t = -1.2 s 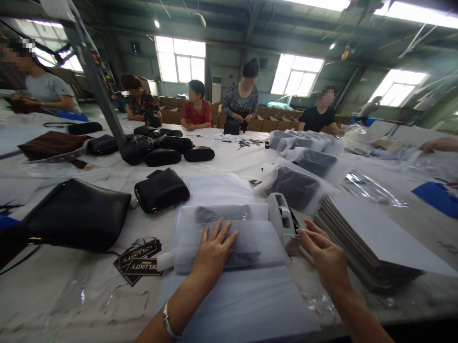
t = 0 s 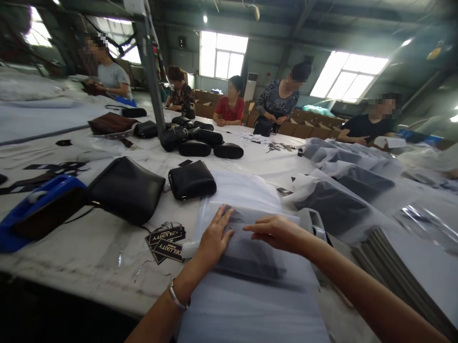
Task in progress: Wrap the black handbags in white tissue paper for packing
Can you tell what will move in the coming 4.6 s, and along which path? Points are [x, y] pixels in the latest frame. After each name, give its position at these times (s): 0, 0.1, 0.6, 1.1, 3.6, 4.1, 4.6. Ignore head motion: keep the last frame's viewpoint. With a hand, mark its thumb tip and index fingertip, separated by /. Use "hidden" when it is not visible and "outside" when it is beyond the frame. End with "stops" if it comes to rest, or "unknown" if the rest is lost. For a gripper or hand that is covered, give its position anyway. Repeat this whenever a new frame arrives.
black handbag wrapped in white tissue: [247, 244] [245, 245] [247, 242] [248, 241] [262, 212] [256, 207] [263, 192]
strip of clear tape: [245, 232] [236, 223] [243, 211] hidden hidden hidden hidden
left hand: [230, 229]/[233, 209] [229, 230]/[229, 208] [229, 231]/[228, 209] [258, 245]/[255, 219] unknown
right hand: [255, 236]/[243, 231] [247, 229]/[233, 220] [247, 219]/[244, 197] [261, 277]/[258, 244] [304, 171]/[301, 172] [259, 216]/[258, 196] [281, 198]/[274, 186]

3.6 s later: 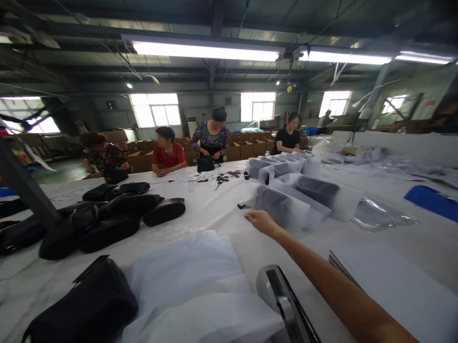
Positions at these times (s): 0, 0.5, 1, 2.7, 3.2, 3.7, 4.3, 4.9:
black handbag wrapped in white tissue: [208, 322] [194, 320] [199, 282] hidden hidden [281, 223] stops
right hand: [241, 218]/[241, 218] outside/[180, 318] [211, 308]/[197, 287] unknown

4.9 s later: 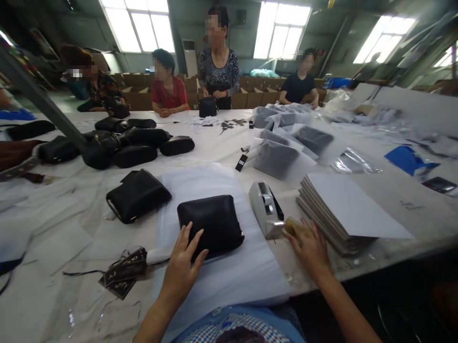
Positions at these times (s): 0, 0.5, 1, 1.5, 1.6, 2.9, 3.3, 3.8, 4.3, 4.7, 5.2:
black handbag with tags: [210, 225] [211, 227] [209, 222] [208, 220] [208, 220] [207, 232] stops
white tissue paper sheet: [218, 262] [218, 262] [218, 262] [198, 190] [198, 189] [210, 214] [211, 216] [213, 215] [212, 216] [215, 234] [213, 224]
right hand: [290, 233]/[292, 225] [256, 205]/[259, 203] [206, 179]/[203, 173] [206, 177]/[204, 181] [206, 176]/[203, 180] [225, 228]/[213, 227] [228, 236]/[216, 233] [245, 318]/[235, 290] [241, 292]/[237, 292] [228, 228]/[226, 230] [223, 220]/[224, 220]

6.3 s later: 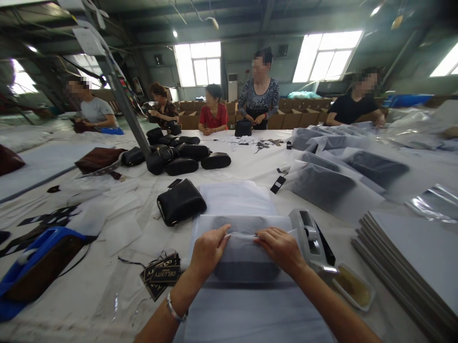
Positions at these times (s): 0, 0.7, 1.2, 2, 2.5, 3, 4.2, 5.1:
strip of clear tape: hidden hidden hidden [328, 274] [283, 248] [257, 219] hidden hidden
strip of clear tape: hidden hidden hidden hidden hidden hidden [328, 274] [256, 238]
left hand: [228, 236]/[229, 227] [244, 252]/[251, 241] [242, 252]/[250, 240] [242, 251]/[250, 240] [240, 251]/[247, 233] [239, 250]/[248, 234] [241, 251]/[247, 236] [224, 238]/[226, 220]
right hand: [257, 239]/[257, 238] [283, 228]/[282, 223] [322, 252]/[320, 254] [338, 291]/[340, 288] [278, 248]/[275, 249] [257, 226]/[259, 217] [334, 287]/[330, 285] [264, 248]/[260, 248]

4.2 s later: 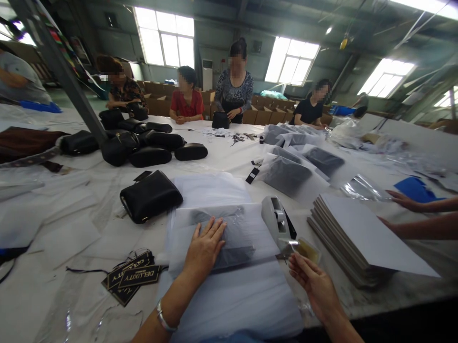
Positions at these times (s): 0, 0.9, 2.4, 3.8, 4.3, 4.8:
black handbag with tags: [220, 236] [222, 239] [213, 233] [288, 187] stops
black handbag with tags: [151, 196] [151, 196] [151, 196] [151, 196] [154, 197] [165, 186]
white tissue paper sheet: [226, 235] [224, 236] [218, 231] [288, 185] stops
strip of clear tape: [292, 247] [236, 224] hidden hidden hidden hidden
left hand: [220, 239]/[226, 224] [204, 228]/[205, 211] [200, 231]/[198, 211] [247, 190]/[244, 173] [133, 203]/[131, 203] [154, 200]/[153, 198]
right hand: [297, 255]/[294, 255] [243, 233]/[240, 233] [233, 249]/[222, 225] unknown

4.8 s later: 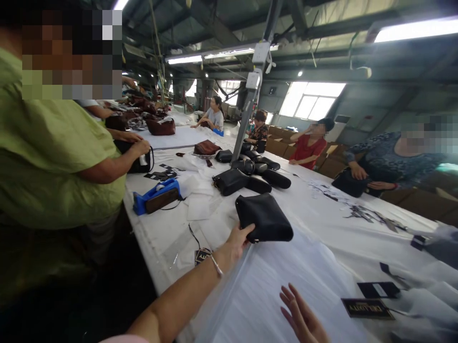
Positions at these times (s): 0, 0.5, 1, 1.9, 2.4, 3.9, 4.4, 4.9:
black handbag with tags: [264, 218] [310, 300] [301, 338] outside [318, 338] hidden outside [323, 326]
left hand: [254, 224]/[251, 221] [257, 271]/[282, 280] [252, 286]/[248, 266] [231, 283]/[228, 255] [275, 342]/[310, 331] unknown
right hand: [296, 295]/[289, 279] [337, 329]/[315, 313] outside outside outside [317, 256]/[312, 257] [331, 271]/[327, 261] [316, 259]/[316, 257]

